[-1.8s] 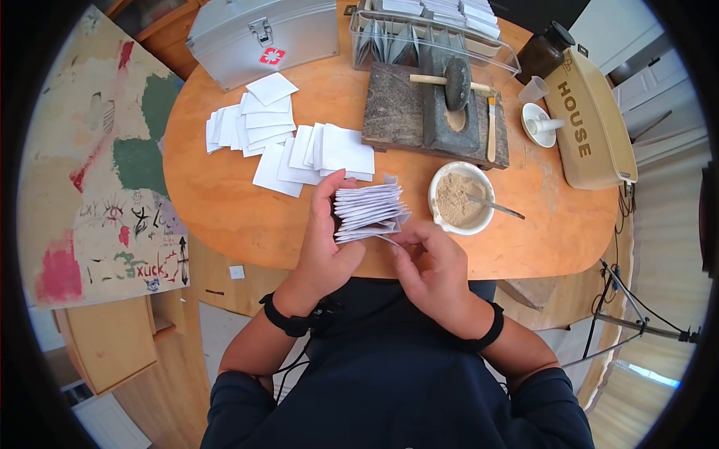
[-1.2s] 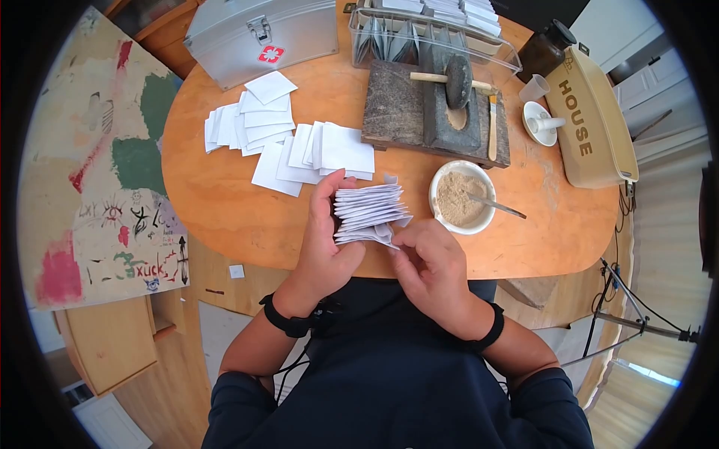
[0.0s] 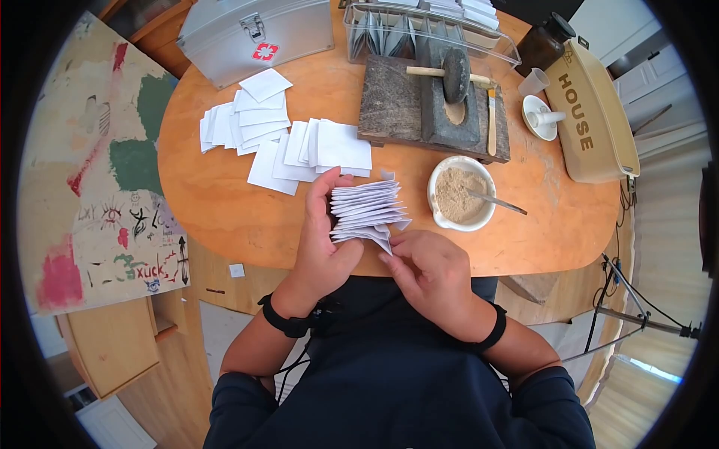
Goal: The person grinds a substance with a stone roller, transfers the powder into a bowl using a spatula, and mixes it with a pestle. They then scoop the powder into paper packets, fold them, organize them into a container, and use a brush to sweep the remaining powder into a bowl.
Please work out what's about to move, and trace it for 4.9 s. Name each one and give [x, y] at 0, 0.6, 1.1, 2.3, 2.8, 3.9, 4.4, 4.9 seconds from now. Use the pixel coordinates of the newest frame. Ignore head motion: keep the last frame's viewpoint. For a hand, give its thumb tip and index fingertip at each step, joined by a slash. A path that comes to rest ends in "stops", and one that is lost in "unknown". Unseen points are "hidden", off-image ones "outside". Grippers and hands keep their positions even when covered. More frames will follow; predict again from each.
right hand: [390, 257]/[398, 251] [394, 252]/[397, 228] [396, 251]/[394, 234] [399, 242]/[401, 229] [404, 240]/[412, 209] [397, 232]/[395, 184] [383, 236]/[397, 169] [382, 229]/[390, 182]

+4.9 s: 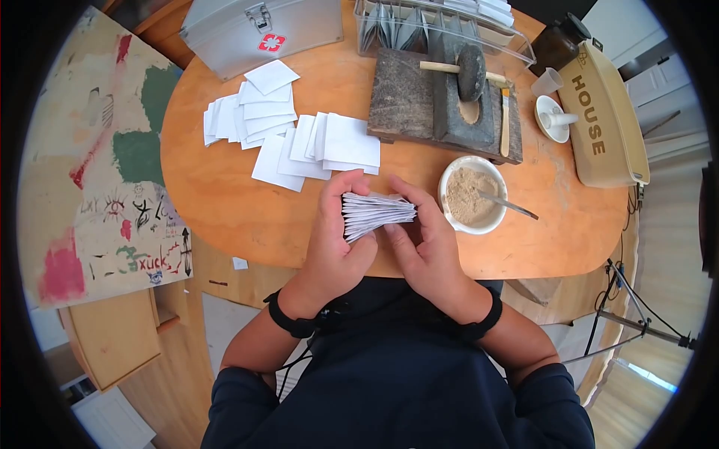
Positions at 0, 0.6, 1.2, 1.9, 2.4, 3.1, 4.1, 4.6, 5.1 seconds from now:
stack of white paper packets: [374, 213] [366, 215] [388, 222] [517, 27] [503, 46] [497, 55] [499, 33] [499, 38] [508, 28]
left hand: [360, 233]/[359, 173] [359, 235]/[361, 181] [392, 240]/[387, 182] [360, 100]/[350, 48] [364, 108]/[358, 54] [368, 111]/[365, 58] [371, 116]/[369, 60] stops
right hand: [390, 229]/[399, 181] [397, 226]/[388, 201] [447, 238]/[436, 214] [540, 38]/[537, 35] [517, 39]/[509, 33] [504, 52]/[494, 41] [513, 26]/[510, 22] [511, 29]/[504, 22] [529, 26]/[524, 20]

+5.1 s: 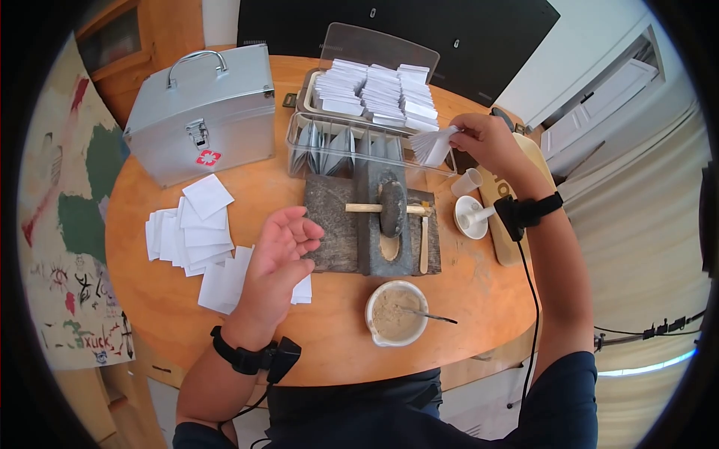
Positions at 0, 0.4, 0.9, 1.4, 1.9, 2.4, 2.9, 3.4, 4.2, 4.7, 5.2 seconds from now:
stack of white paper packets: [433, 146] [449, 151] [447, 144] [443, 147] [431, 155] [421, 164] stops
left hand: [305, 264]/[303, 209] [305, 263]/[303, 208] [305, 265]/[304, 209] [305, 268]/[306, 211] [304, 269]/[306, 210] [303, 269]/[305, 210] [303, 268]/[305, 209] [302, 267]/[302, 209] [297, 255]/[281, 200] [322, 279]/[301, 220] [335, 288]/[325, 227]
right hand: [454, 140]/[450, 133] [467, 139]/[461, 138] [467, 143]/[462, 136] [462, 155]/[455, 141] [456, 153]/[454, 147] [433, 157]/[430, 148] [426, 161]/[422, 149] [437, 155]/[436, 147] [475, 253]/[472, 245] [448, 273]/[441, 253] [468, 278]/[465, 261]

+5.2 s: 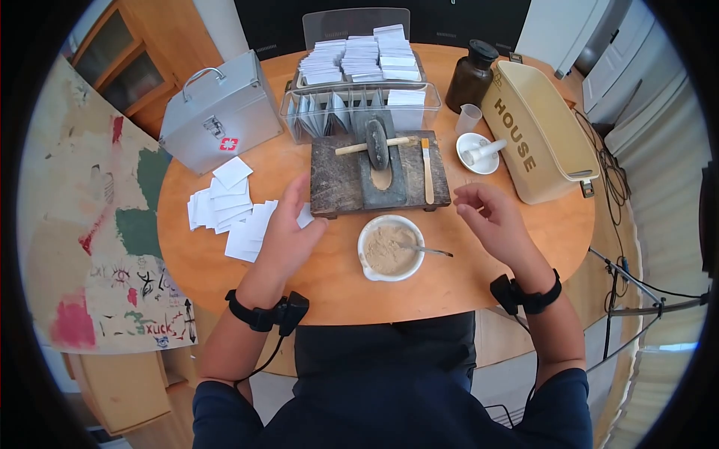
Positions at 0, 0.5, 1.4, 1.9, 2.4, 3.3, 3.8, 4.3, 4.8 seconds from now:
stone roller wheel with wooden axle: [377, 145] [377, 145] [378, 157] [379, 149] [382, 144] [381, 149] [378, 146] [375, 154] [364, 157]
left hand: [320, 221]/[309, 171] [339, 151]/[339, 142] [347, 159]/[341, 157] [348, 151]/[342, 150] [346, 148]/[340, 147] [344, 148]/[337, 148] [342, 149]/[335, 149] [341, 156]/[339, 153] [333, 159]/[331, 158]
right hand: [462, 206]/[458, 190] [421, 140]/[417, 130] [417, 149]/[420, 147] [418, 148]/[421, 145] [416, 146]/[416, 144] [414, 152]/[418, 148] [413, 146]/[415, 144] [416, 151]/[418, 149] [410, 160]/[407, 151]

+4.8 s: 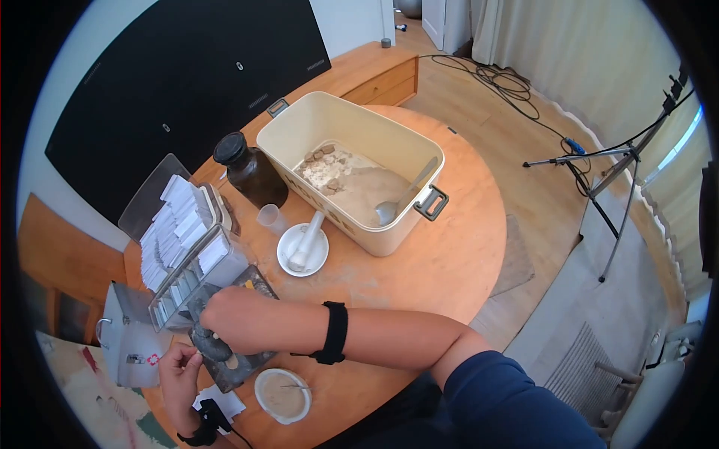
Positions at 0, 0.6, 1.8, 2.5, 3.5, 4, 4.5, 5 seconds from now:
right hand: [231, 332]/[224, 326] [222, 336]/[220, 330] [218, 336]/[220, 331] [226, 331]/[215, 322] [222, 324]/[218, 323] stops

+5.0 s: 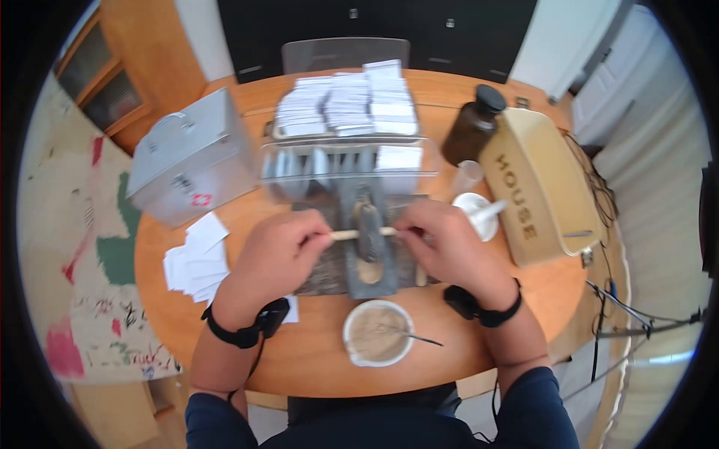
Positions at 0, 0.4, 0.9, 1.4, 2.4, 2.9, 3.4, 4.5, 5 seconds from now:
stone roller wheel with wooden axle: [370, 232] [370, 242] [369, 231] [367, 231] [367, 233] [368, 243] [368, 249] [368, 222] [368, 225]
left hand: [327, 244]/[322, 241] [326, 246]/[320, 245] [326, 238]/[319, 236] [327, 239]/[320, 240] [325, 244]/[320, 243] [325, 253]/[320, 252] [323, 256]/[314, 253] [325, 238]/[327, 232] [326, 236]/[322, 234]
right hand: [407, 233]/[408, 232] [410, 239]/[413, 237] [408, 232]/[409, 230] [405, 231]/[407, 229] [407, 230]/[405, 229] [408, 237]/[407, 235] [407, 246]/[407, 244] [403, 227]/[406, 224] [404, 224]/[403, 214]

